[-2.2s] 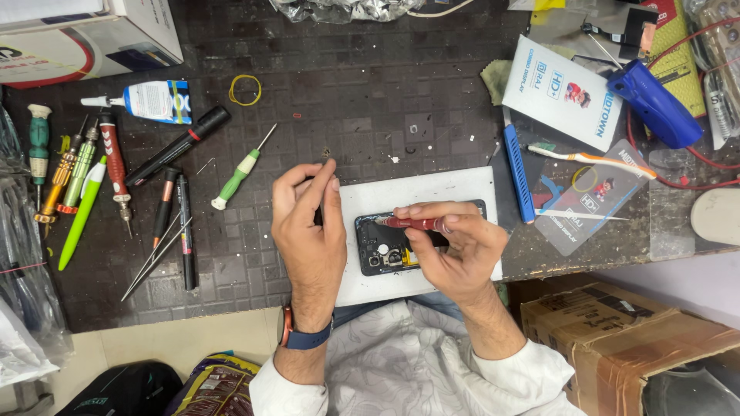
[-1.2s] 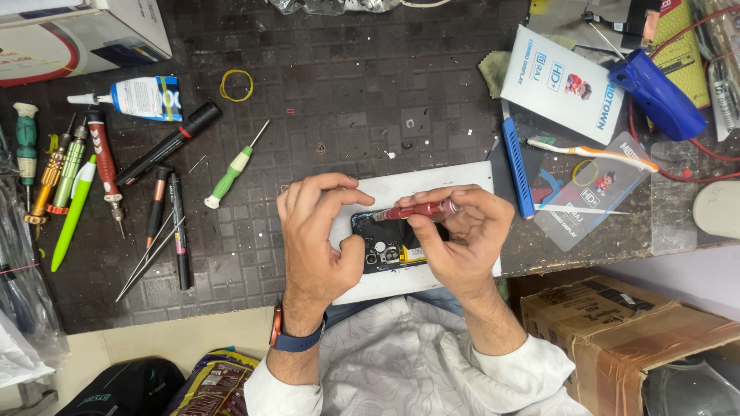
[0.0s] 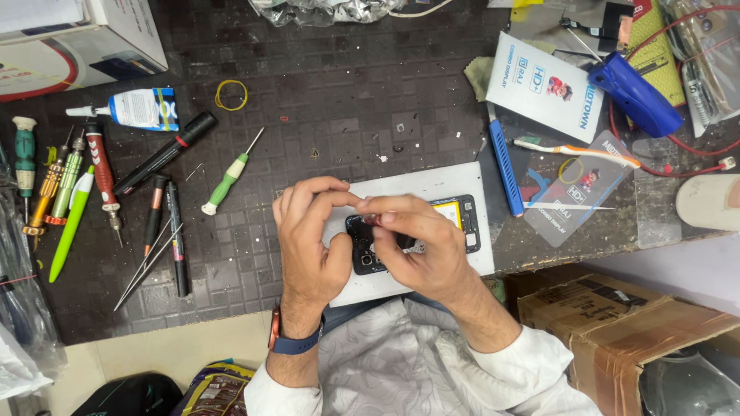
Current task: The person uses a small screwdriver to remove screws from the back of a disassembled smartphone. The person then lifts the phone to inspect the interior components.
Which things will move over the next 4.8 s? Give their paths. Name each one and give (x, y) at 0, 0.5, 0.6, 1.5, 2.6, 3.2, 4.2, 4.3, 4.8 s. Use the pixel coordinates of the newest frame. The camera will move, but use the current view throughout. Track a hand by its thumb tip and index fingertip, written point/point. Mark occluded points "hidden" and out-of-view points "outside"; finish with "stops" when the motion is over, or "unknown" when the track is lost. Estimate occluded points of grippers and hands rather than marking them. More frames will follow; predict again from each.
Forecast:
red precision screwdriver with white cap: (372, 218) (377, 216) (377, 214) (372, 222) (404, 218) (320, 344) (319, 346) (320, 346) (337, 333)
left hand: (339, 236)/(355, 204) (337, 234)/(355, 203) (336, 235)/(354, 202) (338, 235)/(355, 204) (336, 219)/(350, 197) (321, 216)/(332, 186) (318, 220)/(331, 187) (319, 219)/(332, 186) (314, 223)/(329, 189)
right hand: (375, 225)/(392, 213) (362, 224)/(386, 212) (369, 221)/(389, 209) (361, 227)/(378, 213) (408, 224)/(446, 206) (308, 366)/(294, 311) (303, 366)/(295, 321) (303, 366)/(295, 319) (342, 343)/(322, 313)

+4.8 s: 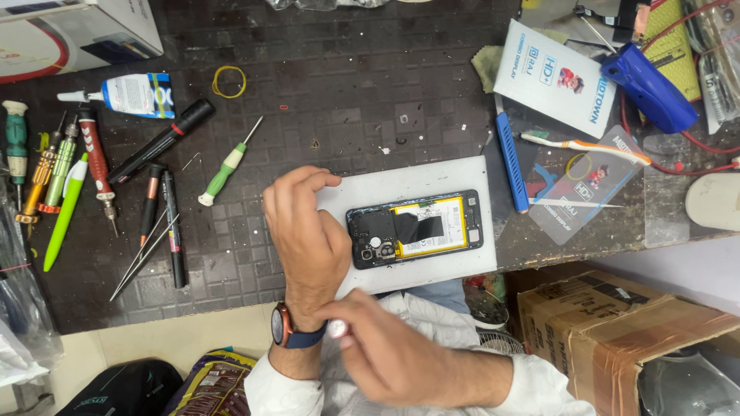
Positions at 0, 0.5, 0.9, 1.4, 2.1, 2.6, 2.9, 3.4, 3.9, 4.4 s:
red precision screwdriver with white cap: (336, 329) (395, 227) (385, 230) (373, 230) (352, 230) (363, 223) (361, 224) (365, 217) (359, 220) (370, 216)
right hand: (342, 340)/(321, 309) (392, 232)/(401, 218) (376, 232)/(381, 217) (363, 231)/(351, 218) (347, 237)/(354, 223) (353, 234)/(365, 222) (357, 236)/(369, 224) (360, 230)/(369, 219) (359, 229)/(370, 214) (361, 227)/(378, 214)

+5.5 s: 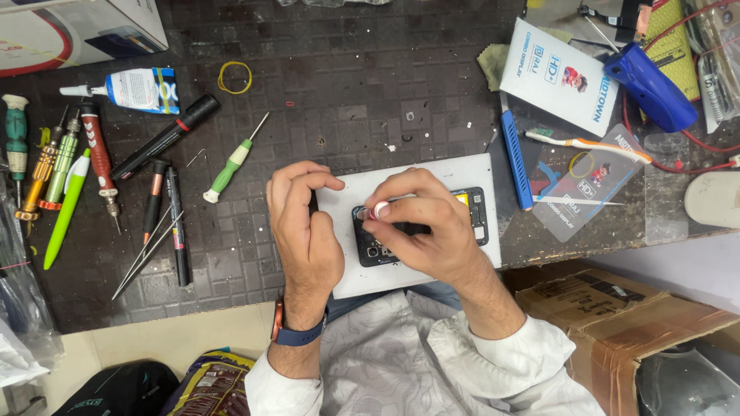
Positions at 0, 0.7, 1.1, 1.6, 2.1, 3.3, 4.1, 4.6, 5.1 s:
red precision screwdriver with white cap: (372, 211) (373, 210) (373, 210) (373, 212) (375, 212) (406, 198) (455, 196) (422, 206) (414, 209)
left hand: (316, 215)/(334, 188) (317, 217)/(335, 189) (317, 216)/(335, 188) (317, 217)/(335, 189) (317, 216)/(335, 188) (331, 213)/(342, 189) (358, 191)/(360, 175) (347, 189)/(351, 160) (339, 208)/(358, 172)
right hand: (364, 221)/(386, 205) (370, 220)/(383, 207) (369, 219)/(383, 203) (370, 220)/(388, 204) (369, 218)/(386, 203) (410, 201)/(447, 178) (451, 199)/(505, 179) (419, 212)/(462, 194) (410, 218)/(447, 202)

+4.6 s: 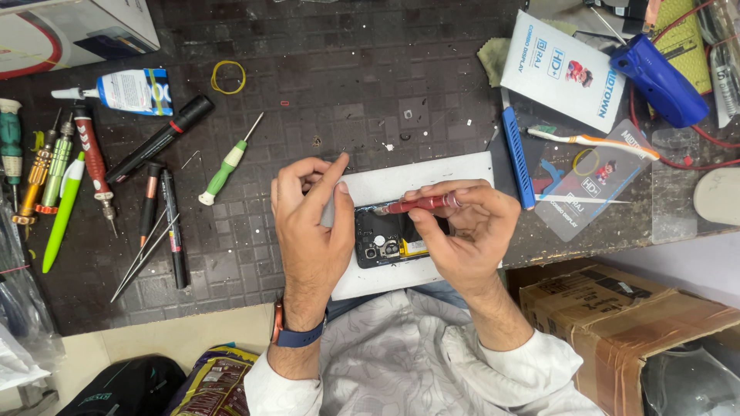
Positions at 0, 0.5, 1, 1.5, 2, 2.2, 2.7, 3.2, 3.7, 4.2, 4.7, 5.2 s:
red precision screwdriver with white cap: (419, 205) (410, 207) (369, 213) (377, 204) (382, 208) (378, 212) (426, 181) (552, 213) (541, 221) (530, 228) stops
left hand: (342, 187)/(346, 158) (334, 207)/(353, 170) (333, 203)/(353, 167) (326, 208)/(349, 167) (327, 209)/(351, 171) (328, 209)/(350, 171) (356, 215)/(361, 180) (375, 217)/(370, 189) stops
right hand: (416, 210)/(459, 192) (406, 216)/(443, 200) (365, 226)/(376, 218) (377, 211)/(391, 188) (365, 222)/(383, 198) (374, 224)/(394, 208) (425, 186)/(471, 150) (545, 211)/(620, 208) (534, 218)/(593, 223) (518, 224)/(575, 231) (516, 229)/(567, 238) (513, 227)/(573, 233)

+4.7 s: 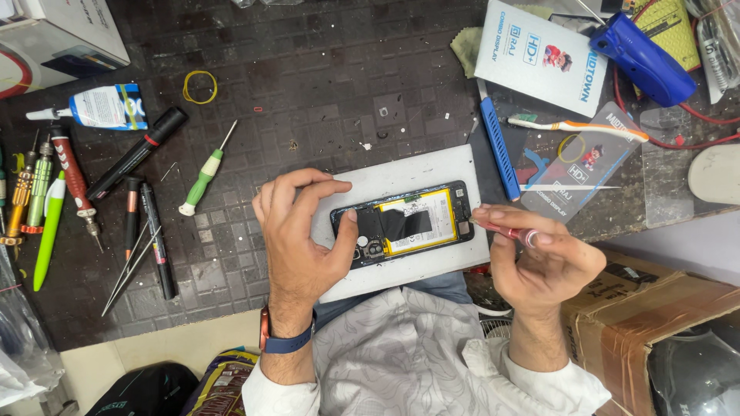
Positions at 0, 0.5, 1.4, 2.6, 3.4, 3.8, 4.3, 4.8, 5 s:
red precision screwdriver with white cap: (506, 230) (509, 227) (525, 224) (511, 249) (515, 248) (521, 242) (528, 235) (507, 215) (505, 214)
left hand: (349, 215)/(344, 190) (353, 216)/(346, 191) (365, 219)/(353, 193) (364, 219)/(352, 192) (371, 225)/(355, 195) (400, 264)/(382, 195) (384, 268)/(367, 202) stops
right hand: (498, 224)/(546, 231) (495, 222)/(552, 226) (520, 226)/(571, 221) (498, 251)/(547, 251) (501, 248)/(561, 253) (514, 238)/(565, 241) (527, 234)/(580, 238) (506, 214)/(556, 214) (507, 212)/(556, 214)

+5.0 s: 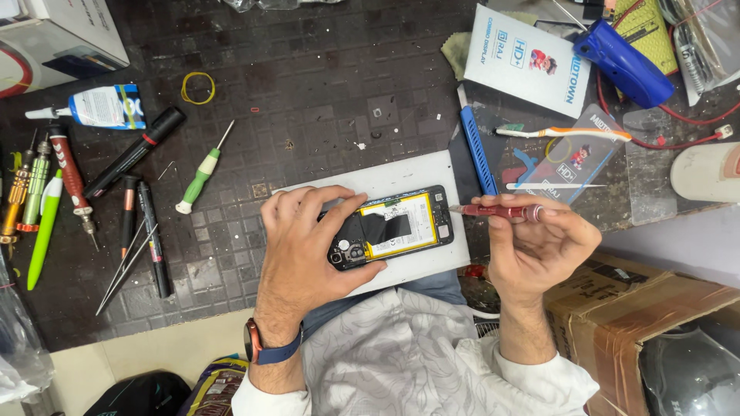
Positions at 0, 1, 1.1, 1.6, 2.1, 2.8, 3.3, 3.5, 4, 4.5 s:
red precision screwdriver with white cap: (497, 211) (487, 207) (485, 210) (487, 207) (495, 209) (513, 171) (507, 150) (492, 141) (503, 143) (503, 143)
black smartphone with back cover removed: (386, 228) (386, 228) (386, 227) (387, 228) (389, 227) (388, 226) (391, 228) (392, 231) (374, 202) (282, 115)
left hand: (379, 268)/(363, 200) (381, 269)/(363, 200) (380, 269)/(362, 200) (381, 269)/(364, 201) (383, 269)/(365, 200) (381, 266)/(363, 201) (382, 263)/(361, 202) (383, 263)/(367, 204) (372, 242)/(333, 180) (261, 165)/(248, 112)
right hand: (499, 211)/(546, 212) (490, 209)/(534, 207) (482, 214)/(528, 211) (489, 213)/(532, 208) (491, 210)/(544, 211) (522, 177)/(555, 178) (509, 169)/(519, 172) (510, 167)/(517, 167) (498, 194)/(507, 193) (479, 199)/(486, 196)

